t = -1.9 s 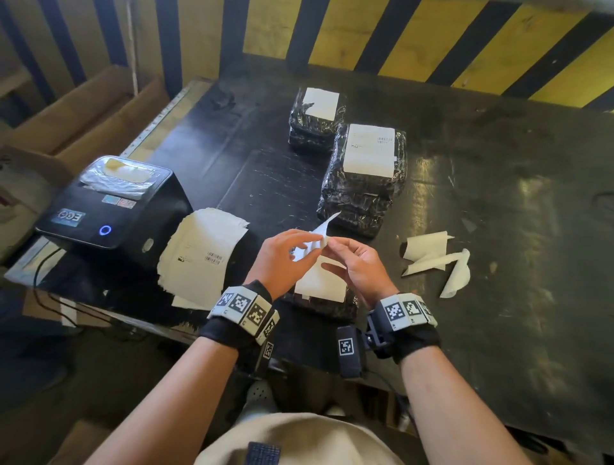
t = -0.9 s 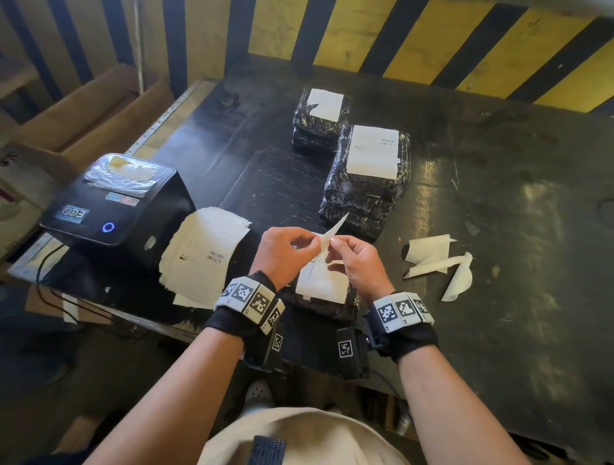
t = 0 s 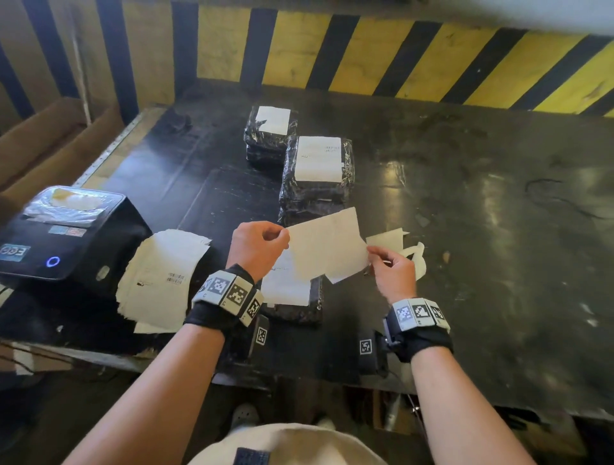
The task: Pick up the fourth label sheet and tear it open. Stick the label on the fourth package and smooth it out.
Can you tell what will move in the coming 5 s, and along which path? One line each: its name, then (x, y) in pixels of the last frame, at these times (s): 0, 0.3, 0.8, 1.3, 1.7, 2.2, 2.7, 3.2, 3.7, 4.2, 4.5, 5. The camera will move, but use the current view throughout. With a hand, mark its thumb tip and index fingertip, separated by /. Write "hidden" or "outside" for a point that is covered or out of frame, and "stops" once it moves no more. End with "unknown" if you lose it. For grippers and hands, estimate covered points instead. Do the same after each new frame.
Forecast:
white shipping label: (321, 243) (326, 246) (317, 228) (308, 224) (313, 234) (292, 245) (286, 264) (287, 263) (287, 268) stops
label backing paper: (349, 261) (374, 255) (377, 247) (386, 263) (394, 262) stops
left hand: (285, 226)/(286, 231) (288, 224)/(288, 229) (286, 218)/(286, 222) (289, 225)/(285, 227) (293, 240)/(293, 240) (285, 268)/(277, 250) (261, 263)/(264, 262) (268, 263)/(269, 266) (268, 262)/(269, 267) (269, 263)/(269, 269) (269, 264)/(269, 270) (269, 267)/(267, 275)
right hand: (374, 252)/(369, 247) (406, 260)/(400, 255) (415, 260)/(411, 255) (395, 248)/(403, 244) (315, 220)/(315, 227) (313, 242)/(305, 246) (304, 255)/(298, 252) (306, 251)/(306, 259) (306, 256)/(310, 251) stops

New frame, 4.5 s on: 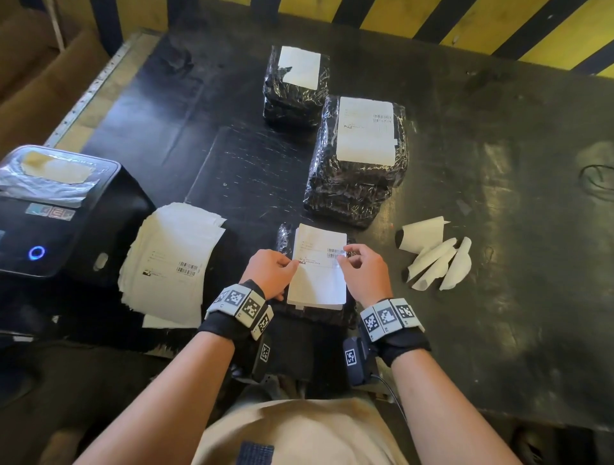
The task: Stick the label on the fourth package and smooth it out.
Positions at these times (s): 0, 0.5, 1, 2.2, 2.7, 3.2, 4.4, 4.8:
left hand: (296, 259)/(295, 263) (296, 261)/(292, 268) (300, 261)/(291, 270) (312, 231)/(277, 224) (307, 228)/(273, 222) (307, 231)/(279, 225) (304, 247)/(281, 225) (308, 258)/(288, 227)
right hand: (341, 253)/(345, 246) (341, 255)/(341, 248) (336, 255)/(338, 247) (331, 234)/(348, 232) (331, 232)/(342, 238) (335, 233)/(348, 233) (335, 250)/(349, 238) (323, 261)/(346, 236)

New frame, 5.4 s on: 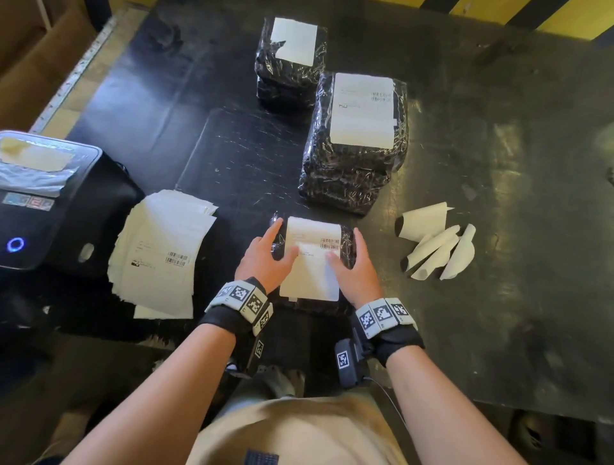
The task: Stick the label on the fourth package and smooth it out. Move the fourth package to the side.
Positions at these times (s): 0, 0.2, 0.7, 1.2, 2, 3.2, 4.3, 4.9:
white shipping label: (311, 257) (311, 257) (311, 257) (312, 258) (310, 260) (310, 261) (290, 249) hidden
black wrapped package: (311, 265) (311, 265) (310, 264) (311, 265) (308, 267) (309, 268) (291, 258) hidden
left hand: (294, 246)/(277, 216) (303, 256)/(275, 219) (297, 259)/(275, 221) (290, 263)/(273, 227) (296, 288)/(268, 243) (296, 296)/(266, 249) (192, 456)/outside unknown
right hand: (331, 251)/(354, 229) (319, 260)/(352, 235) (323, 262)/(353, 239) (335, 266)/(352, 244) (311, 285)/(357, 261) (319, 295)/(354, 269) (308, 266)/(327, 250) unknown

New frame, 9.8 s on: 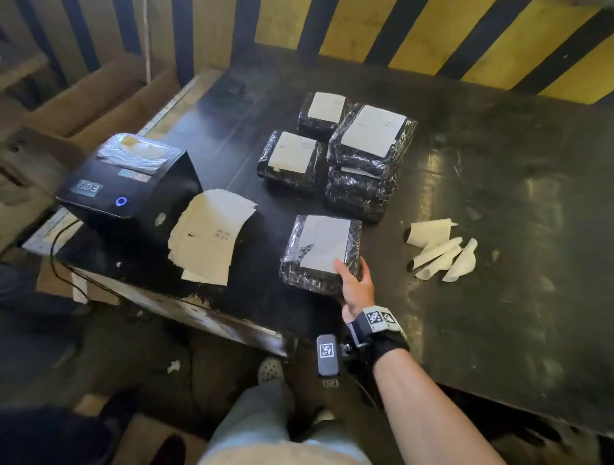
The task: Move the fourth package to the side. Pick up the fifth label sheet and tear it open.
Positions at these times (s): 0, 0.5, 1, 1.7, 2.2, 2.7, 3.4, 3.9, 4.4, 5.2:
white shipping label: hidden hidden hidden (213, 233) (216, 234) (217, 231) (214, 226) (246, 202) (299, 203) (355, 227)

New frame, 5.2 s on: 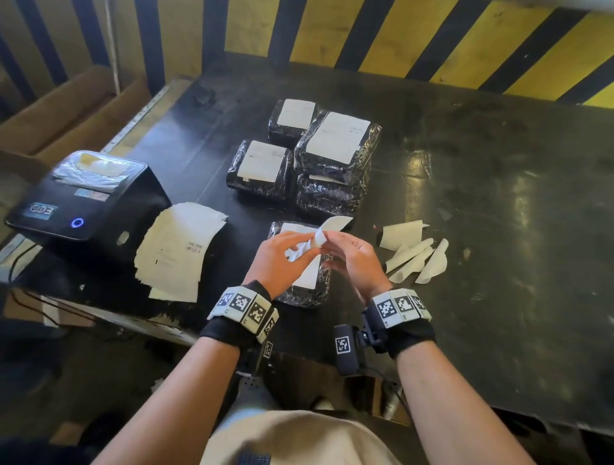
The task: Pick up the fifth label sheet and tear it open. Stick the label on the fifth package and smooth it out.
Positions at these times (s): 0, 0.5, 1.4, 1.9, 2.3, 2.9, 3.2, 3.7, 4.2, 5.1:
white shipping label: (319, 237) (321, 232) (329, 230) (320, 240) (321, 235) (329, 219) (323, 215) (323, 215) (335, 193) (324, 205)
label backing paper: hidden hidden hidden (322, 248) (326, 244) (346, 228) (341, 228) (376, 239) (400, 231) (391, 217)
left hand: (317, 249)/(316, 234) (316, 244)/(314, 229) (310, 236)/(311, 229) (306, 228)/(308, 229) (302, 220)/(304, 224) (299, 202)/(303, 212) (291, 198)/(295, 206) (287, 189)/(290, 196) (300, 179)/(301, 182) (297, 204)/(299, 207)
right hand: (330, 233)/(315, 237) (326, 236)/(317, 236) (319, 232)/(309, 235) (320, 229)/(313, 235) (329, 227)/(334, 232) (363, 226)/(357, 220) (360, 225)/(363, 223) (407, 244)/(408, 241) (428, 240)/(428, 239) (348, 191)/(342, 205)

